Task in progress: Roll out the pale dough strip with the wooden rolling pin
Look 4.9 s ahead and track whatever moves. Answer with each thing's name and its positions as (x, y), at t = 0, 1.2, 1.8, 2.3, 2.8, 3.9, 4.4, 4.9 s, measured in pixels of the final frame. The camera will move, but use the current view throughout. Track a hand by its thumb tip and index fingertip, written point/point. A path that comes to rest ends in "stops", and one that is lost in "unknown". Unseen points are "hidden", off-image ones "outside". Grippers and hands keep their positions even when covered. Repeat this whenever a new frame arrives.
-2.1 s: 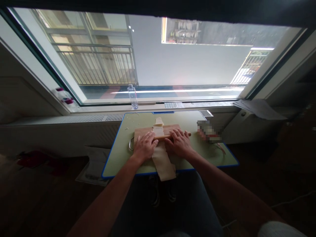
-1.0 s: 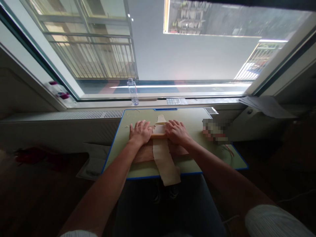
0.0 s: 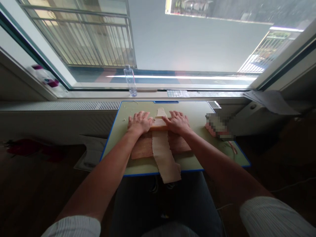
wooden rolling pin: (159, 128) (158, 123) (159, 131) (159, 129) (158, 121) (162, 137) (161, 140) (160, 130)
left hand: (151, 117)/(149, 113) (152, 110)/(149, 108) (152, 122)/(150, 119) (152, 120)/(149, 116) (152, 107)/(149, 105) (153, 134)/(153, 125) (155, 132)/(154, 124) (155, 118)/(153, 113)
right hand: (163, 116)/(169, 112) (162, 107)/(168, 105) (167, 123)/(171, 118) (166, 120)/(171, 115) (163, 107)/(170, 105) (169, 134)/(170, 126) (169, 132)/(169, 123) (163, 117)/(168, 111)

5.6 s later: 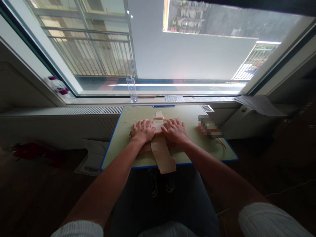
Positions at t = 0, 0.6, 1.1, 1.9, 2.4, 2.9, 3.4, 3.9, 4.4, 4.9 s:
wooden rolling pin: (158, 134) (157, 131) (157, 129) (158, 135) (157, 130) (157, 128) (158, 133) (158, 133) (157, 126) (158, 126)
left hand: (154, 126)/(152, 121) (154, 119)/(151, 116) (153, 115)/(150, 114) (153, 128)/(152, 124) (153, 118)/(151, 116) (152, 113)/(150, 113) (153, 124)/(151, 123) (153, 125)/(151, 122) (150, 110)/(148, 110) (152, 110)/(149, 111)
right hand: (163, 127)/(166, 120) (162, 120)/(166, 115) (161, 117)/(166, 114) (163, 129)/(166, 124) (160, 120)/(166, 116) (159, 116)/(166, 113) (162, 126)/(167, 122) (162, 126)/(167, 122) (160, 112)/(166, 111) (159, 112)/(166, 110)

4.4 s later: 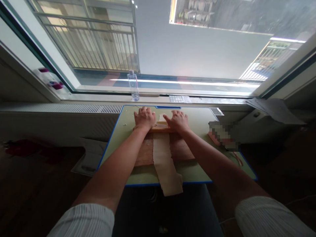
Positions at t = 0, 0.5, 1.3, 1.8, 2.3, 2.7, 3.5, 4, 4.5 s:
wooden rolling pin: (161, 130) (162, 130) (163, 143) (161, 132) (161, 129) (161, 135) (164, 141) (162, 133) (164, 140)
left hand: (154, 112)/(151, 112) (155, 113)/(152, 113) (156, 137)/(152, 130) (155, 117)/(152, 115) (155, 112)/(152, 111) (157, 124)/(153, 120) (159, 141)/(155, 130) (160, 123)/(154, 118) (159, 139)/(155, 129)
right hand: (164, 115)/(172, 113) (164, 115)/(171, 113) (171, 138)/(176, 130) (166, 119)/(172, 116) (163, 114)/(171, 113) (167, 125)/(173, 119) (167, 141)/(174, 130) (164, 124)/(172, 119) (169, 137)/(173, 130)

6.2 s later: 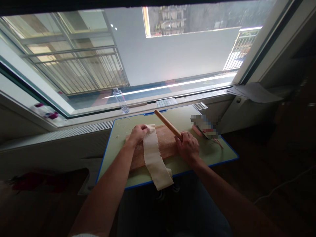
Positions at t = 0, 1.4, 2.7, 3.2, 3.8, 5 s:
wooden rolling pin: (171, 128) (171, 128) (180, 127) stops
pale dough strip: (153, 156) (152, 156) (149, 133) (147, 116) (142, 103) (149, 141)
left hand: (150, 130)/(149, 131) (149, 126)/(150, 127) (148, 128)/(146, 127) (145, 104)/(143, 105) (138, 86)/(136, 88) (146, 152)/(145, 153)
right hand: (177, 137)/(179, 136) (177, 136)/(179, 137) (164, 142)/(159, 130) (153, 132)/(154, 134) (146, 125)/(150, 125) (148, 122)/(147, 120)

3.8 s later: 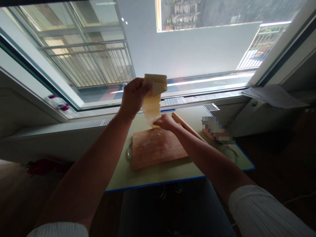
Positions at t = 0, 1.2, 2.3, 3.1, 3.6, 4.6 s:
wooden rolling pin: (189, 128) (189, 128) (189, 128) (189, 128) (189, 128) (171, 136)
pale dough strip: (153, 101) (156, 140) (156, 139) (159, 132) (160, 135) (164, 137)
left hand: (152, 82)/(149, 84) (155, 153)/(153, 152) (159, 150)/(149, 137) (161, 143)/(161, 137) (163, 154)/(163, 147) (168, 150)/(167, 147)
right hand: (155, 123)/(158, 124) (156, 120)/(156, 118) (158, 132)/(162, 137) (160, 122)/(160, 122) (168, 126)/(169, 123) (183, 146)/(181, 140)

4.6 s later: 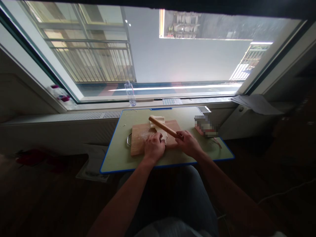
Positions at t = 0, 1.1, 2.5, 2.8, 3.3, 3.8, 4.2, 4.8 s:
wooden rolling pin: (167, 129) (163, 138) (164, 143) (164, 146) (163, 138) (162, 137) (163, 142) (161, 136)
left hand: (163, 141)/(163, 139) (154, 131)/(153, 124) (154, 139)/(152, 131) (154, 143)/(151, 134) (155, 131)/(153, 121) (155, 125)/(149, 118) (153, 134)/(150, 125) (153, 125)/(150, 118)
right hand: (177, 139)/(175, 133) (170, 129)/(172, 122) (174, 137)/(176, 128) (174, 139)/(177, 130) (172, 131)/(173, 121) (171, 128)/(173, 121) (173, 135)/(175, 126) (169, 126)/(172, 118)

